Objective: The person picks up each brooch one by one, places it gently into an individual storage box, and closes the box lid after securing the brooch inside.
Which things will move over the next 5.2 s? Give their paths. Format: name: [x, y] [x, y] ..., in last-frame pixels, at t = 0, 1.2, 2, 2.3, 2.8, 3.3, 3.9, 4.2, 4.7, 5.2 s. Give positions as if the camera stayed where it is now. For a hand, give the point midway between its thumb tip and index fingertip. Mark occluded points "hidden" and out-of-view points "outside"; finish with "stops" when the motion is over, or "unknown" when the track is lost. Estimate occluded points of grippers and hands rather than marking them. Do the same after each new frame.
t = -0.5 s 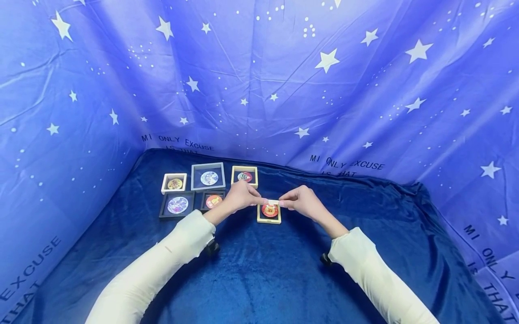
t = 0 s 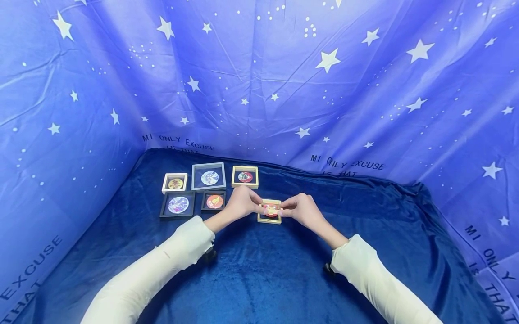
right hand: [285, 211] [283, 217] stops

